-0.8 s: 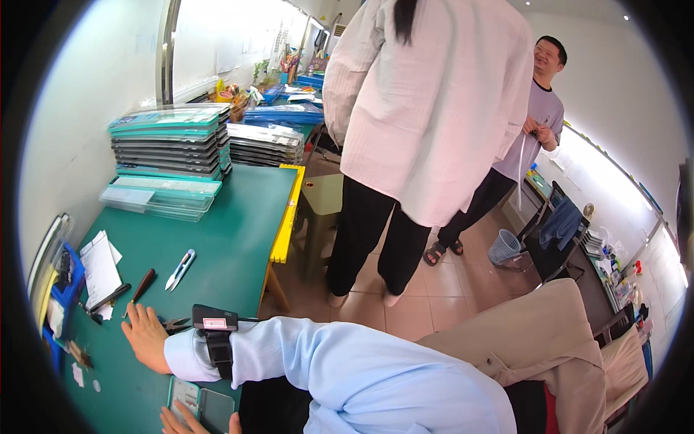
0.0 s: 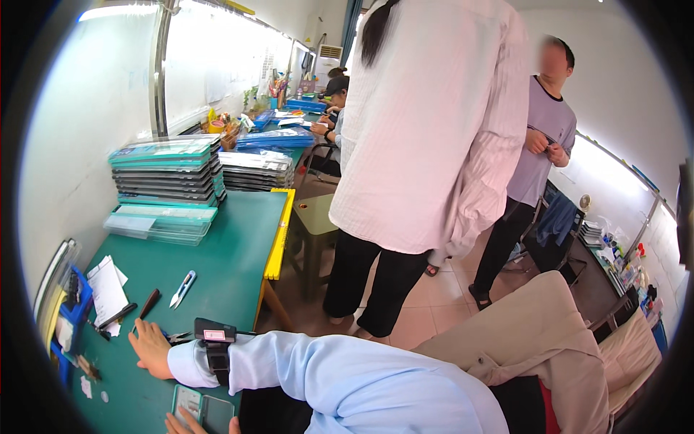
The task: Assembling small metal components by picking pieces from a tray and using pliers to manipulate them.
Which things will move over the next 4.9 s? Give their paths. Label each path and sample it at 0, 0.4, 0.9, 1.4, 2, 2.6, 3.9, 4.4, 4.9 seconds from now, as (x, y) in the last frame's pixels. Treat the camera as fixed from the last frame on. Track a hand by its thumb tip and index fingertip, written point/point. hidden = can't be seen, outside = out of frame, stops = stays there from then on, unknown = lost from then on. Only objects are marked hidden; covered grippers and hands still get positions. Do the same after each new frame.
pliers with red and blue handles: (171, 337) (171, 337) (171, 337) (171, 337) (171, 337) (171, 337) hidden hidden (155, 370)
right hand: (144, 365)/(135, 334) (143, 364)/(133, 333) (143, 357)/(133, 333) (239, 364)/(194, 269) (162, 369)/(127, 312) (162, 350)/(156, 316) (158, 368)/(154, 339) (150, 359)/(141, 330) (134, 329)/(126, 331)

